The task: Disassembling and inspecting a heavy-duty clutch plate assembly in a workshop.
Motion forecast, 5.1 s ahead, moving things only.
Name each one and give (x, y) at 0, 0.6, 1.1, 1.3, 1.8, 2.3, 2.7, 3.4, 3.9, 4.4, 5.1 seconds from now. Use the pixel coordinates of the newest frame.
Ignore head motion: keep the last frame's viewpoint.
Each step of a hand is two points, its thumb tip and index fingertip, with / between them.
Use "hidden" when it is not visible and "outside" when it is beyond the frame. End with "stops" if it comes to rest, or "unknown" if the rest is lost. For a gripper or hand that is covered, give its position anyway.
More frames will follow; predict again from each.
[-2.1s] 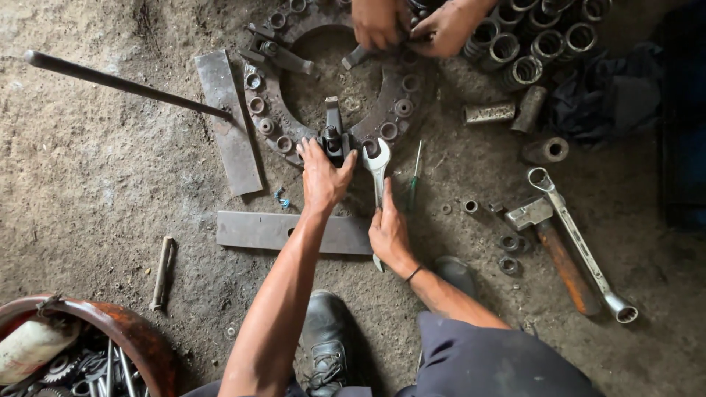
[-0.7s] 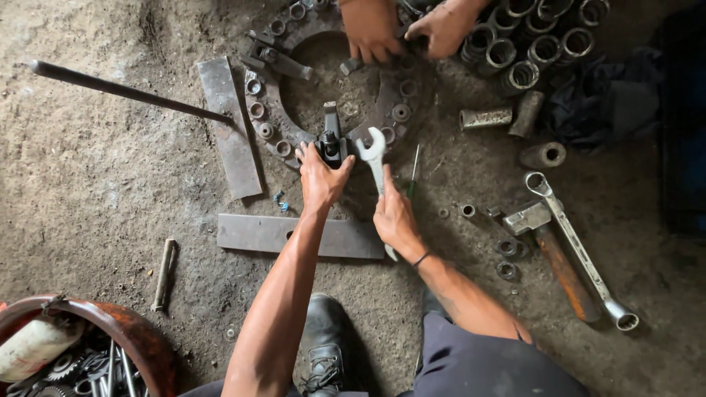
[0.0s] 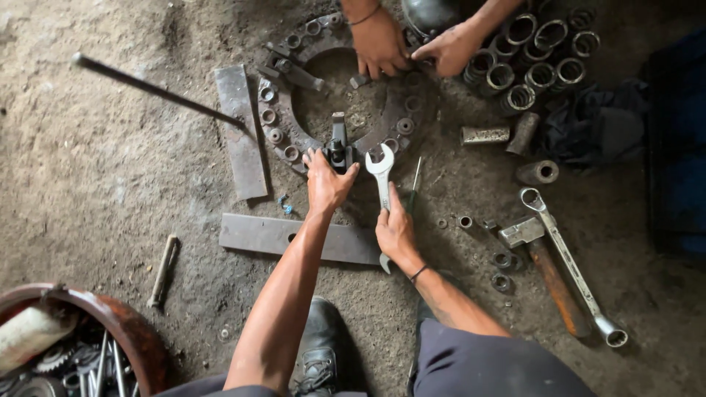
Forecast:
silver double open-end wrench: (384, 203) (432, 211) (431, 210) (428, 209) (428, 218) stops
left hand: (357, 167)/(316, 148) (343, 152)/(338, 135) (363, 158)/(360, 159) (367, 157)/(364, 159) (370, 156)/(368, 157) (283, 160)/(285, 153) (305, 173)/(288, 152) (310, 174)/(293, 154) (314, 175)/(296, 155) (299, 158)/(289, 146) (317, 158)/(303, 136)
right hand: (383, 212)/(390, 183) (417, 212)/(441, 189) (414, 220)/(440, 196) (413, 223)/(436, 202) (409, 227)/(423, 205) (359, 192)/(354, 166) (332, 166)/(334, 155) (335, 165)/(335, 157) (341, 166)/(346, 156) (347, 168)/(350, 159) (349, 165)/(350, 155)

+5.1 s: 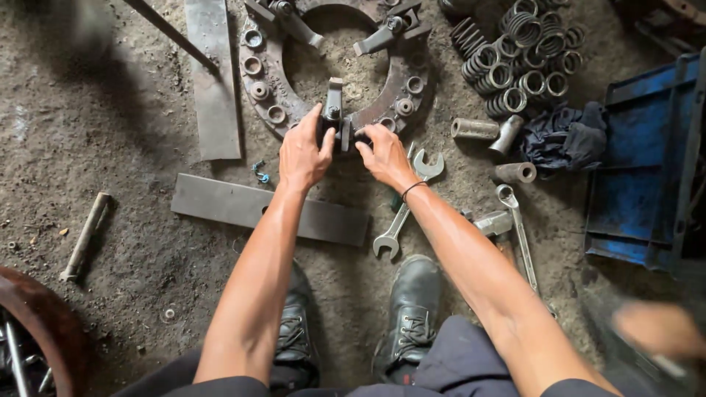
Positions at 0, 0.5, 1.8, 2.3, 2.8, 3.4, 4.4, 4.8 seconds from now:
silver double open-end wrench: (406, 206) (406, 206) (406, 206) (406, 206) (406, 206) (406, 206) (375, 191) (385, 182)
left hand: (332, 130)/(317, 102) (336, 134)/(320, 102) (335, 135)/(327, 111) (333, 137)/(324, 111) (365, 145)/(366, 133) (370, 138)/(371, 131) stops
right hand: (358, 144)/(359, 133) (357, 146)/(363, 139) (362, 154)/(365, 144) (362, 155)/(365, 145) (406, 178)/(415, 179) (488, 232)/(492, 242) (380, 208)/(389, 186) (382, 200)/(393, 178)

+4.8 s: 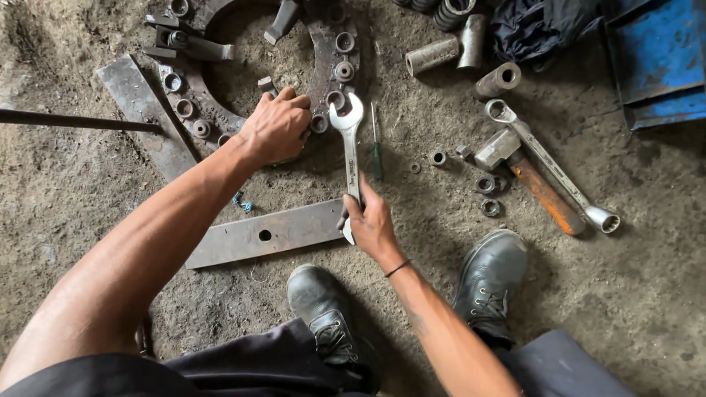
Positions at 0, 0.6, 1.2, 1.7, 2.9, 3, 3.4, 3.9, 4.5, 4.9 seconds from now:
silver double open-end wrench: (352, 169) (338, 174) (339, 178) (348, 178) (347, 183) (346, 184) (350, 183) (351, 182) (354, 182) (358, 181)
left hand: (302, 139)/(298, 130) (299, 135)/(299, 129) (307, 138)/(304, 130) (300, 132)/(305, 129) (308, 131)/(303, 123) (307, 129)/(301, 123) (299, 120)/(297, 122) (306, 145)/(305, 134) (309, 136)/(302, 122) (310, 137)/(303, 132)
right hand: (342, 200)/(347, 169) (344, 197)/(348, 164) (340, 205)/(342, 173) (344, 206)/(348, 173) (346, 215)/(350, 185) (346, 214)/(349, 185) (348, 213)/(352, 185) (350, 213)/(352, 180) (352, 213)/(354, 182) (355, 214)/(359, 184)

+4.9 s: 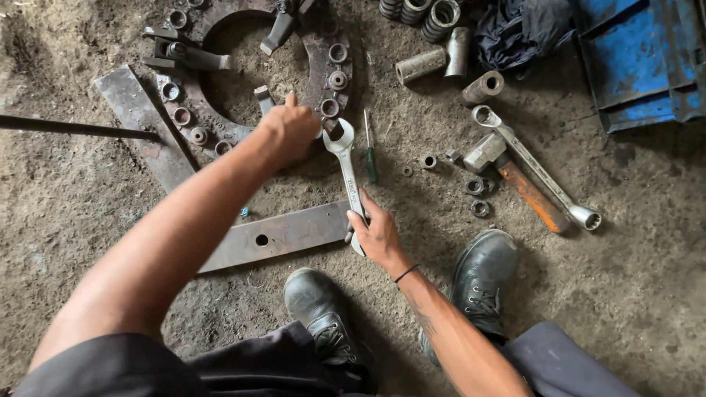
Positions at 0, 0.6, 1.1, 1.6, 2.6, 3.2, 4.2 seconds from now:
silver double open-end wrench: (351, 184) (345, 184) (341, 179) (331, 172) (326, 166) (332, 158) (341, 161)
left hand: (304, 141)/(297, 136) (300, 131)/(302, 125) (301, 136)/(298, 121) (261, 145)/(265, 117) (282, 146)/(279, 124) (279, 148)/(278, 124) (277, 149)/(277, 122)
right hand: (349, 215)/(352, 186) (344, 213)/(347, 185) (341, 212)/(347, 181) (343, 210)/(342, 176) (336, 205)/(334, 169) (338, 201)/(339, 165) (342, 203)/(344, 168)

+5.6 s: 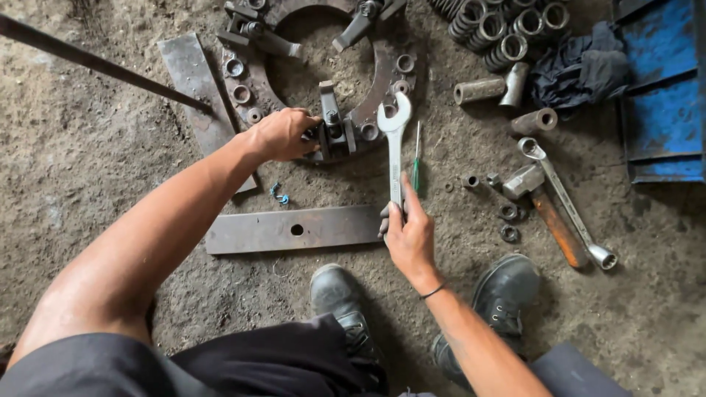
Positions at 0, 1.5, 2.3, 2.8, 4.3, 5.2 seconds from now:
silver double open-end wrench: (395, 168) (385, 174) (378, 183) (377, 184) (385, 182) (389, 180)
left hand: (316, 150)/(319, 125) (313, 153)/(319, 126) (313, 152)/(317, 130) (310, 153)/(315, 126) (339, 145)/(335, 135) (341, 144)/(344, 133)

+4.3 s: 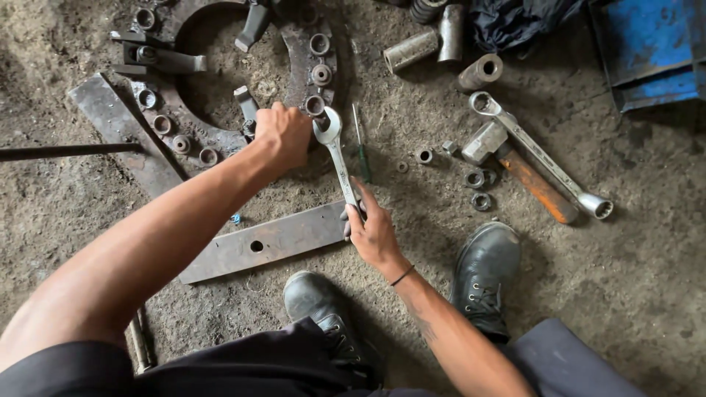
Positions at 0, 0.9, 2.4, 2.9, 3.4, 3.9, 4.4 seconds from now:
silver double open-end wrench: (343, 176) (346, 173) (383, 152) (359, 168) (321, 203) (334, 190) (329, 191)
left hand: (291, 146)/(286, 136) (295, 143)/(297, 131) (287, 133)/(287, 135) (287, 136)/(297, 133) (291, 132)/(285, 133) (301, 143)/(297, 133) (295, 142)/(297, 134)
right hand: (348, 207)/(350, 177) (350, 204)/(352, 173) (384, 188)/(392, 161) (363, 198)/(369, 169) (324, 233)/(330, 200) (325, 220)/(334, 188) (325, 220)/(331, 189)

